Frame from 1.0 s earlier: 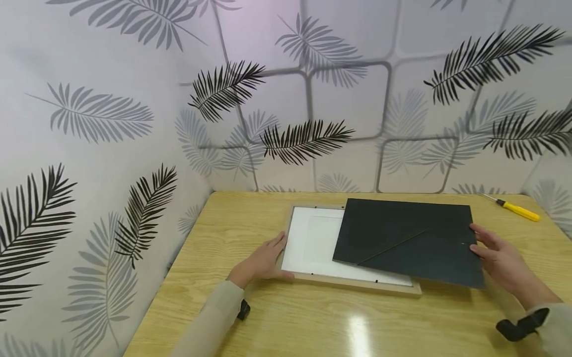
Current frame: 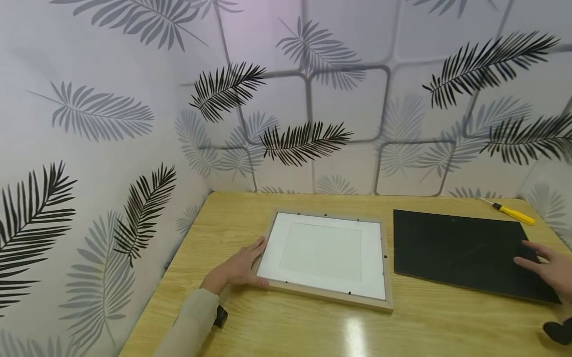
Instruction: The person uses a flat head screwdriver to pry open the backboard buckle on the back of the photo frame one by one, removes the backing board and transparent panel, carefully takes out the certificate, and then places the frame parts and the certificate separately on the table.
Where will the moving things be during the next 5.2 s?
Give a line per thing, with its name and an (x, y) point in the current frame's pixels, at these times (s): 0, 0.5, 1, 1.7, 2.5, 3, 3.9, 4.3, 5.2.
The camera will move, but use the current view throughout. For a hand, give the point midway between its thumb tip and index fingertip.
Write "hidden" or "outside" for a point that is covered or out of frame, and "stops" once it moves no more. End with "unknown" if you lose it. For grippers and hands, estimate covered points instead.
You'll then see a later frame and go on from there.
black backing board: (467, 252) (455, 247) (447, 245) (435, 230) (432, 224) stops
wooden photo frame: (324, 255) (324, 255) (325, 253) (322, 273) (319, 289) (324, 300) (348, 295) (363, 297) (361, 297)
white mat border: (324, 253) (324, 253) (324, 251) (321, 271) (319, 287) (324, 297) (347, 293) (361, 295) (362, 297)
right hand: (500, 240) (479, 253) (476, 258) (467, 247) (463, 242) (465, 241) (460, 240) (428, 251) (384, 250)

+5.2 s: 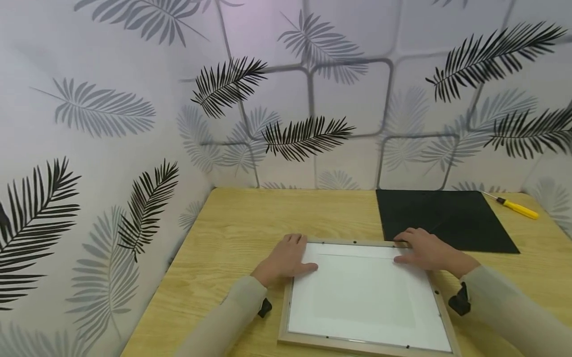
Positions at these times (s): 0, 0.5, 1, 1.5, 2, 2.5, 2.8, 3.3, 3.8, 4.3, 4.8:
wooden photo frame: (365, 293) (365, 293) (365, 293) (365, 293) (365, 293) (365, 293) (363, 293) (369, 295) (372, 297) stops
white mat border: (364, 292) (364, 292) (364, 292) (363, 291) (357, 287) (351, 277) (345, 267) (340, 259) (343, 259) (335, 252) (322, 216)
white certificate sheet: hidden hidden hidden hidden hidden (361, 292) (362, 292) (369, 299) (372, 301) stops
left hand: (312, 245) (318, 245) (319, 245) (323, 243) (324, 237) (315, 230) (307, 225) (296, 224) (282, 228) (282, 235) (274, 202)
right hand: (386, 246) (393, 244) (404, 240) (406, 239) (406, 239) (406, 245) (407, 246) (414, 251) (417, 251) stops

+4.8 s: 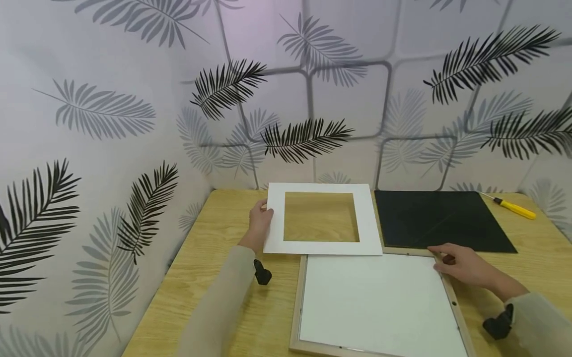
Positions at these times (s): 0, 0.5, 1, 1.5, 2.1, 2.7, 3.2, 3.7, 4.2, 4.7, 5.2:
white mat border: (321, 217) (315, 213) (327, 218) (337, 218) (333, 217) (328, 216) stops
white certificate sheet: (376, 300) (376, 300) (376, 300) (376, 300) (376, 300) (376, 300) (376, 300) (377, 299) (375, 296) (375, 299) (353, 273)
left hand: (274, 204) (272, 204) (296, 222) (306, 227) (301, 226) (297, 224) (314, 254) (318, 262) (327, 251) (326, 249) (300, 230)

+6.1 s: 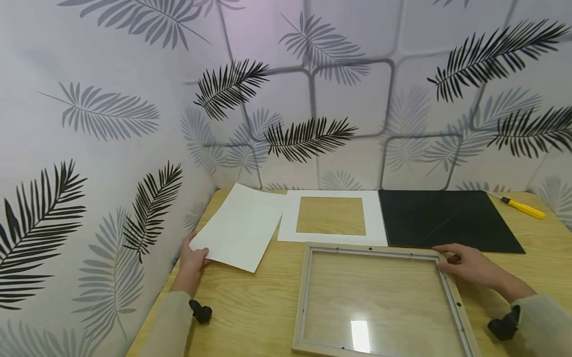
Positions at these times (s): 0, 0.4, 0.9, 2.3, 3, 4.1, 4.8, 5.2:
wooden photo frame: (381, 300) (381, 300) (381, 300) (378, 299) (372, 292) (370, 297) (366, 297) (363, 298)
transparent panel: (379, 300) (379, 300) (379, 300) (383, 292) (379, 288) (375, 290) (375, 287) (370, 289)
left hand: (210, 237) (217, 243) (245, 243) (305, 246) (302, 238) stops

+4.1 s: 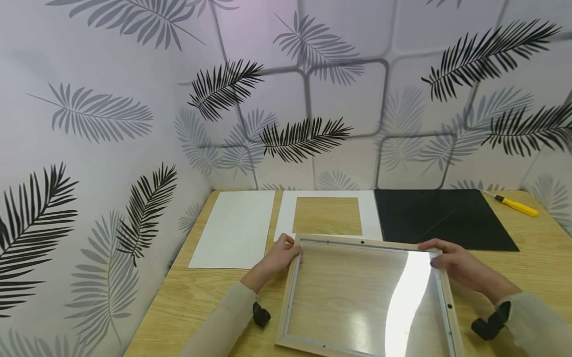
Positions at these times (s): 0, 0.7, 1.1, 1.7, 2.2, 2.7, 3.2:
wooden photo frame: (366, 297) (363, 297) (360, 298) (357, 300) (356, 300) (348, 299) hidden
left hand: (299, 240) (299, 239) (298, 240) (297, 238) (295, 241) (288, 246) unknown
right hand: (414, 249) (415, 252) (417, 252) (408, 249) (409, 252) (428, 249) unknown

